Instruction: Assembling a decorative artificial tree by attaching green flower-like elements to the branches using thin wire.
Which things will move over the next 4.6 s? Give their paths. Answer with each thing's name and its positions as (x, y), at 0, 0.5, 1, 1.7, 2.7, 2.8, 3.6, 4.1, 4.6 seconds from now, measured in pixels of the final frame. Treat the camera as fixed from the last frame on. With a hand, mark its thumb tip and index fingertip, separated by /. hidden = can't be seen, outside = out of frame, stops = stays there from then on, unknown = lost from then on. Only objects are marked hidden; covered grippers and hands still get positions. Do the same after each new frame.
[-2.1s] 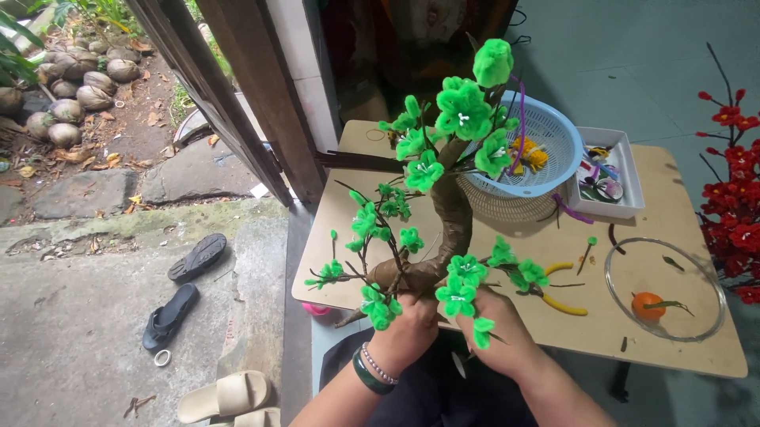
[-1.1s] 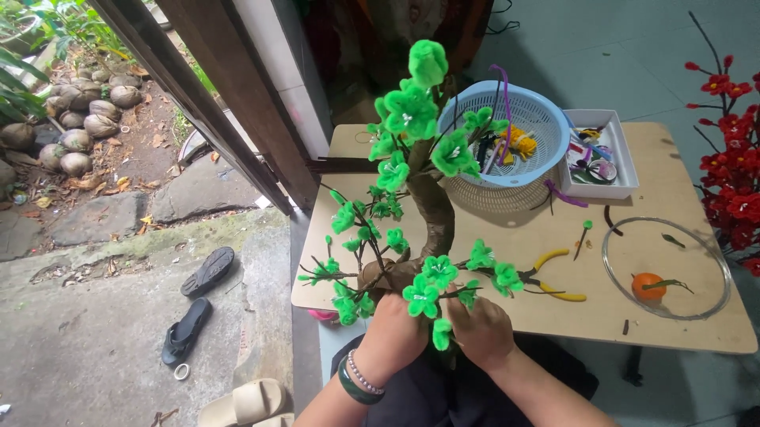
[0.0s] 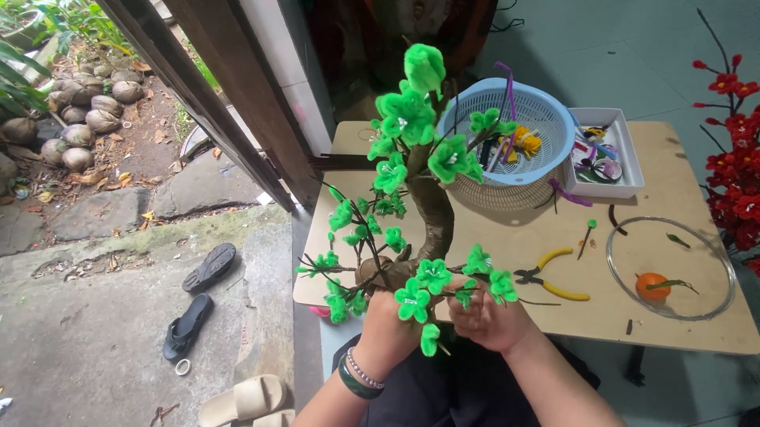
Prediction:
artificial tree with green flowers: (435, 210) (445, 204) (436, 201) (432, 204) (426, 205) (429, 205) (450, 212) (450, 207) (443, 202)
roll of brown floral tape: hidden hidden hidden hidden (499, 349) (499, 348) (507, 344) (512, 341) (482, 377)
left hand: (425, 305)/(433, 297) (410, 315)/(418, 312) (418, 309)/(421, 308) (422, 312)/(421, 300) (417, 311)/(422, 311) (417, 311)/(419, 308) (419, 313)/(430, 301) (434, 313)/(429, 301) (428, 300)/(434, 303)
right hand: (476, 277)/(449, 286) (452, 264)/(442, 261) (457, 266)/(442, 264) (484, 351)/(481, 288) (436, 316)/(435, 308) (437, 329)/(436, 313) (466, 281)/(466, 276) (487, 282)/(482, 292) (478, 322)/(462, 309)

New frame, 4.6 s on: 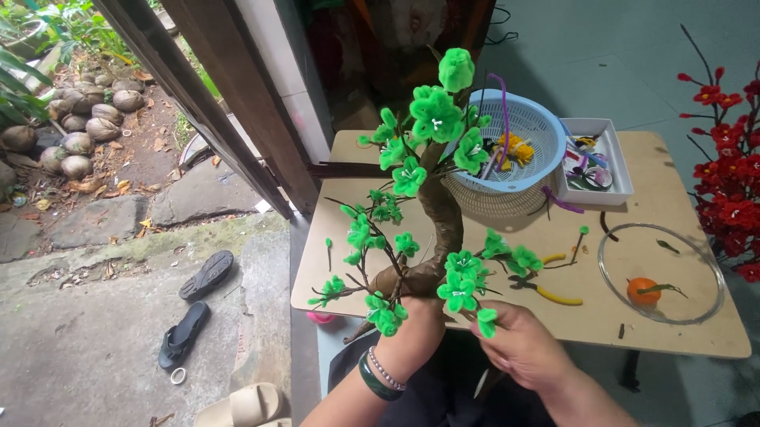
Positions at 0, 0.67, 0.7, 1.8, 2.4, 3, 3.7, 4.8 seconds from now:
roll of brown floral tape: (482, 383) (460, 395) (461, 396) (457, 367) (476, 350) (467, 343) stops
left hand: (429, 307)/(434, 310) (422, 318)/(428, 318) (422, 318)/(423, 319) (420, 324)/(425, 322) (423, 319)/(426, 318) (418, 316)/(426, 308) (418, 320)/(427, 309) (439, 316)/(446, 300)
right hand: (478, 329)/(462, 316) (481, 347)/(465, 330) (480, 344)/(465, 326) (461, 315)/(450, 296) (456, 277)/(460, 269) (450, 261)/(453, 258) (449, 269)/(436, 253) (490, 288)/(499, 285)

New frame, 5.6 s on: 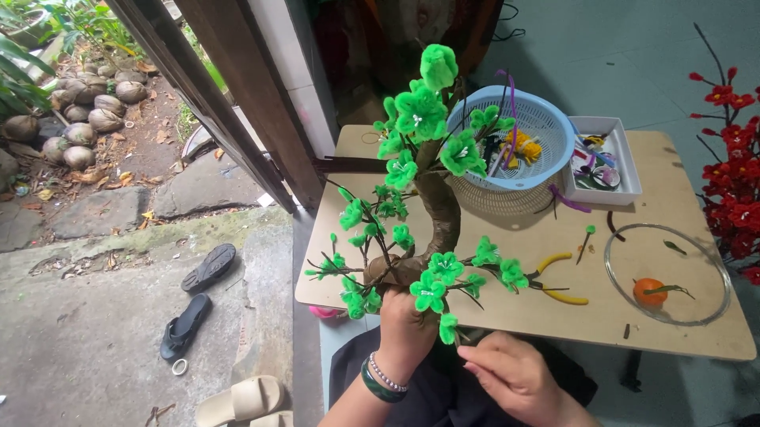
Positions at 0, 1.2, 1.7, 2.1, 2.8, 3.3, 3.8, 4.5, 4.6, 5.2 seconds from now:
artificial tree with green flowers: (442, 206) (451, 218) (441, 209) (459, 218) (458, 216) (436, 212) (432, 212) (434, 217) (432, 217) (441, 219)
left hand: (429, 309)/(439, 301) (417, 310)/(423, 300) (418, 312)/(427, 295) (420, 321)/(426, 314) (431, 310)/(440, 314) (425, 307)/(432, 302) (420, 315)/(428, 302) (418, 318)/(425, 308) stops
right hand: (478, 366)/(468, 349) (439, 305)/(438, 297) (437, 289)/(433, 284) (463, 277)/(462, 262) (459, 271)/(461, 261) (491, 329)/(489, 318) (454, 339)/(444, 321) (448, 309)/(437, 297) (446, 310)/(436, 300) (441, 289)/(439, 287)

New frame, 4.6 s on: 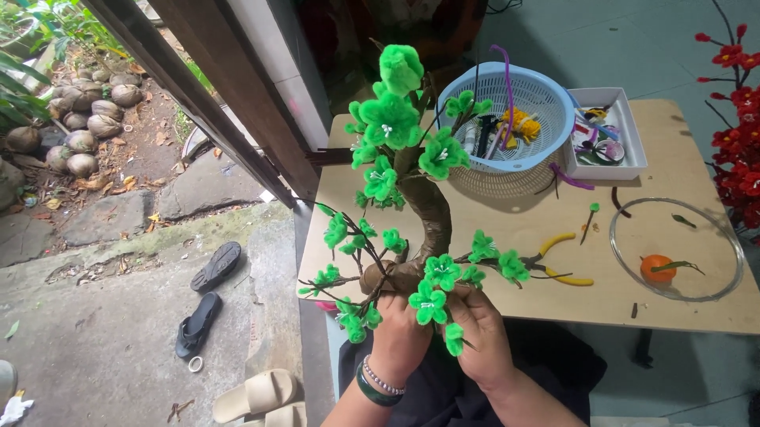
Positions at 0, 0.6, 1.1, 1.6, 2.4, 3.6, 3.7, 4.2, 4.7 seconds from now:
artificial tree with green flowers: (431, 209) (440, 210) (436, 213) (444, 207) (424, 202) (438, 210) (438, 211) (438, 202) (459, 219)
roll of brown floral tape: hidden hidden hidden (507, 332) (469, 360) hidden hidden (459, 354) (460, 359)
left hand: (423, 312)/(429, 303) (422, 318)/(431, 308) (425, 313)/(438, 299) (424, 311)/(431, 306) (420, 312)/(428, 301) (432, 306)/(442, 287) (436, 304)/(444, 284) (430, 312)/(437, 303) (435, 310)/(443, 303)
right hand: (450, 304)/(439, 295) (444, 282)/(442, 281) (463, 270)/(467, 261) (505, 277)/(485, 284) (476, 350)/(462, 334) (504, 289)/(477, 291) (513, 312)/(486, 301) (464, 322)/(448, 294) (457, 344)/(449, 340)

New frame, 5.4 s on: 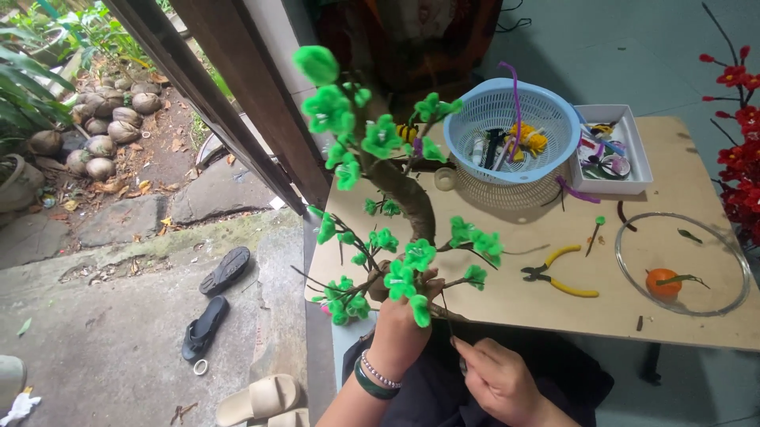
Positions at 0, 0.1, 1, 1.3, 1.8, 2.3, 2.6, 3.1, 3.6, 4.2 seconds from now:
artificial tree with green flowers: (414, 204) (419, 202) (454, 209) (457, 213) (442, 203) (433, 197) (411, 181) (417, 186) (415, 198) (410, 205)
roll of brown floral tape: (464, 365) (466, 360) (473, 349) (473, 350) (472, 351) (471, 353) (464, 351) (444, 343) (455, 342) hidden
left hand: (431, 303)/(444, 281) (433, 302)/(445, 283) (454, 303)/(463, 285) (443, 305)/(449, 295) (440, 300)/(448, 285) (439, 288)/(438, 280) (418, 280)/(420, 271) (408, 292)/(413, 286) (429, 292)/(437, 283) (448, 310)/(448, 303)
right hand: (467, 366)/(451, 341) (476, 370)/(460, 346) (461, 363)/(449, 343) (464, 359)/(456, 332) (456, 343)/(449, 315) (448, 289)/(455, 268) (439, 277)/(435, 268) (431, 292)/(429, 278) (444, 296)/(442, 290) (432, 320)/(439, 295)

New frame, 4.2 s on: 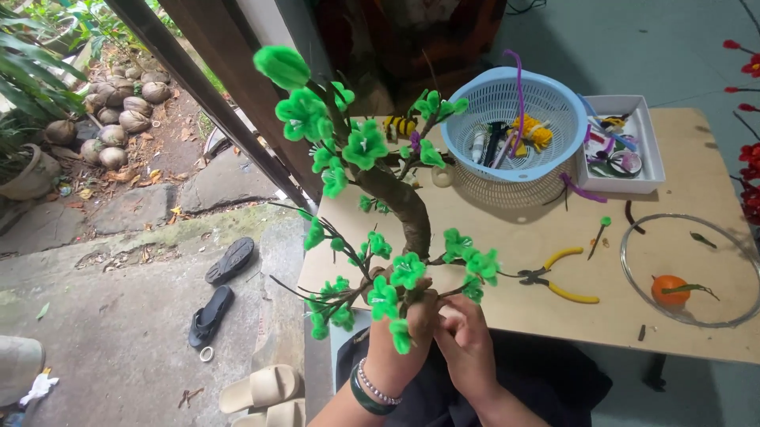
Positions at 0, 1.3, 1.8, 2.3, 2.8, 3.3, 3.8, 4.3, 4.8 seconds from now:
artificial tree with green flowers: (408, 209) (449, 213) (446, 217) (455, 217) (454, 214) (440, 204) (438, 199) (446, 193) (428, 183)
left hand: (445, 321)/(445, 314) (435, 324)/(442, 308) (425, 316)/(423, 316) (393, 304)/(356, 271) (393, 289)/(387, 257) (402, 293)/(382, 254) (413, 313)/(378, 274) (468, 287)/(474, 274) (446, 282)/(453, 265)
right hand: (431, 328)/(438, 302) (489, 319)/(484, 315) (444, 309)/(438, 309) (443, 325)/(439, 299) (452, 319)/(454, 307) (455, 304)/(449, 290) (444, 322)/(442, 294) (463, 349)/(459, 324) (454, 354)/(449, 337)

